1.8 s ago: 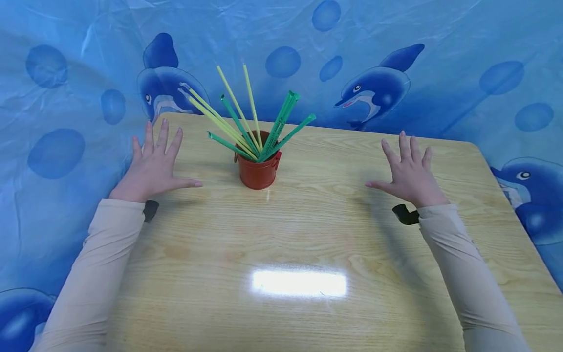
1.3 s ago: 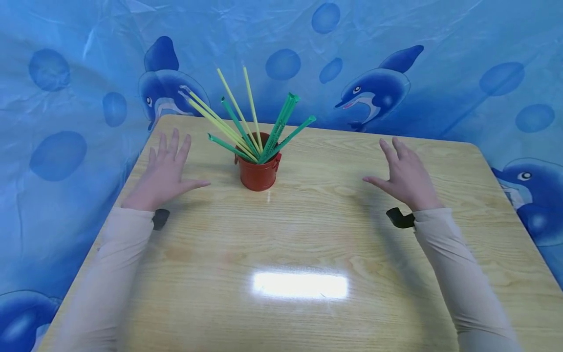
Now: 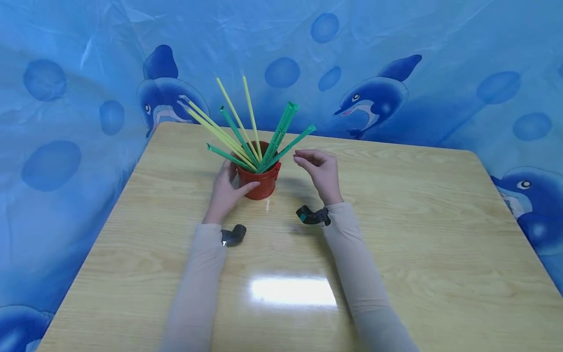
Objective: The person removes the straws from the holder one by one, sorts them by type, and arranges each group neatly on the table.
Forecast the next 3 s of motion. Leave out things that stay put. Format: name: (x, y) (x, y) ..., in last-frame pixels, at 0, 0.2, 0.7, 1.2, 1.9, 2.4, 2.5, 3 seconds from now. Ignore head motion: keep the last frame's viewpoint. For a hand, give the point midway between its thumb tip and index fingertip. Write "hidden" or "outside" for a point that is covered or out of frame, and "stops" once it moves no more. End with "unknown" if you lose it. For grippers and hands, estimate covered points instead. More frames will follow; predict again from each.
green wrapped straw: (287, 150) (287, 150) (279, 149) (281, 151) (294, 145) (314, 137) (319, 135) (328, 139)
right hand: (301, 155) (292, 155) (280, 158) (278, 158) (295, 148) (318, 136) (323, 135) (335, 136)

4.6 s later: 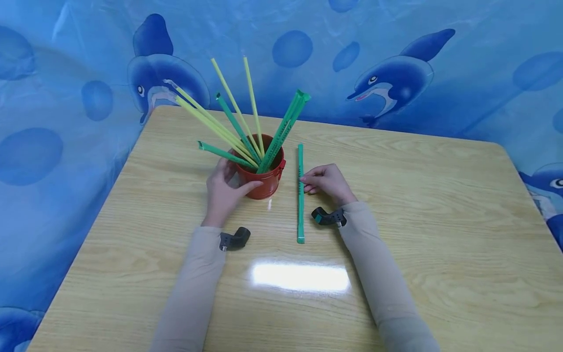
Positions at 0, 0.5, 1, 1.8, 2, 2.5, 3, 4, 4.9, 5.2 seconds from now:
green wrapped straw: (285, 132) (285, 132) (285, 132) (285, 132) (285, 132) (285, 132) (285, 132) (288, 133) (305, 123) (311, 121)
right hand: (305, 179) (304, 180) (305, 180) (305, 188) (303, 188) (302, 162) (293, 136) (295, 131) (312, 122) (320, 119)

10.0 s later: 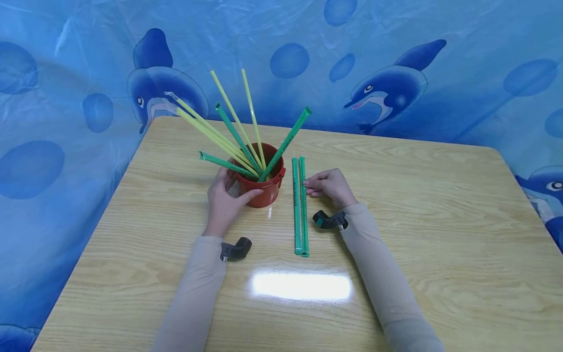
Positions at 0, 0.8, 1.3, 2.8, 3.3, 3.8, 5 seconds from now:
green wrapped straw: (285, 144) (285, 144) (285, 144) (285, 144) (284, 146) (284, 146) (298, 139)
right hand: (310, 183) (310, 184) (311, 183) (300, 151) (290, 148) (290, 146) (305, 138)

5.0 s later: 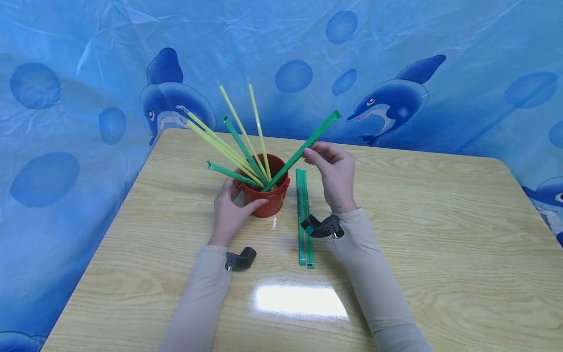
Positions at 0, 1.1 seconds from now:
green wrapped straw: (304, 150) (317, 144)
right hand: (310, 148) (328, 141)

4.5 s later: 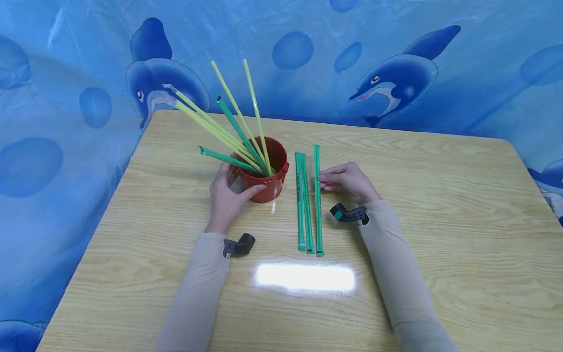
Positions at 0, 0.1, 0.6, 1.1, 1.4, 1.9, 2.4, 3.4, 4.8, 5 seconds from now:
green wrapped straw: (318, 198) (318, 200) (316, 201) (314, 202) (312, 203) (313, 203) (313, 204) (308, 180) stops
right hand: (324, 176) (323, 177) (321, 179) (320, 180) (319, 181) (319, 181) (320, 179) (290, 165) (238, 164) (241, 160)

